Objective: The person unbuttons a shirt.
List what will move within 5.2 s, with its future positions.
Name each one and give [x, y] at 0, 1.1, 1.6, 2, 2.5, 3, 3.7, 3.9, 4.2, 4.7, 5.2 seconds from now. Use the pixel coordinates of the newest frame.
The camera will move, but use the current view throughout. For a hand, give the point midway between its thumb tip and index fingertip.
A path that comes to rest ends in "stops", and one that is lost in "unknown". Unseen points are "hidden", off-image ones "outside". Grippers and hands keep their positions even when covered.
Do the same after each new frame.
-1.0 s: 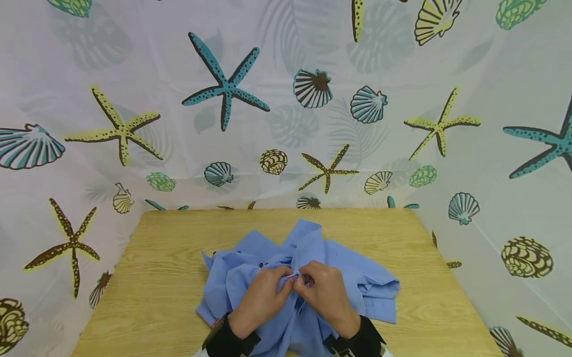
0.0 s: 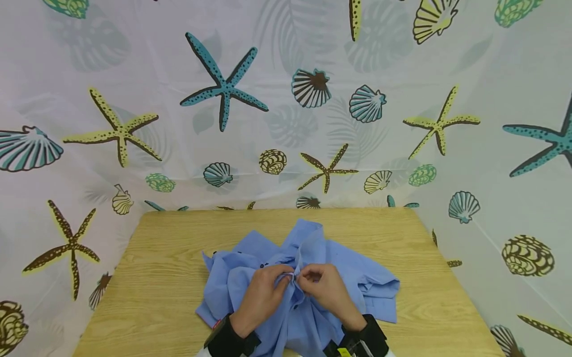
left hand: [295, 270] [270, 251] [268, 245] [296, 271] [295, 274] [296, 276] [295, 274] [296, 272] [297, 274] [299, 280] [295, 275]
right hand: [300, 273] [288, 285] [295, 281] [296, 278] [304, 271] [301, 272] [302, 277] [300, 277] [301, 279] [304, 281] [299, 276]

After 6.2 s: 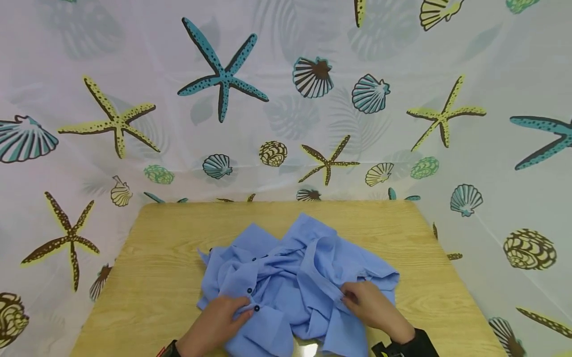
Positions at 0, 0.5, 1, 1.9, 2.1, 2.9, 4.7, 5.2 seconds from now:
light blue button-up shirt: [295, 284] [293, 284] [293, 284] [292, 287] [291, 287] [293, 287] [312, 282] [291, 245]
left hand: [257, 308] [258, 295] [276, 245] [267, 256] [259, 252] [255, 247] [242, 219] [256, 157]
right hand: [341, 295] [335, 284] [286, 233] [296, 241] [301, 232] [314, 235] [406, 210] [334, 148]

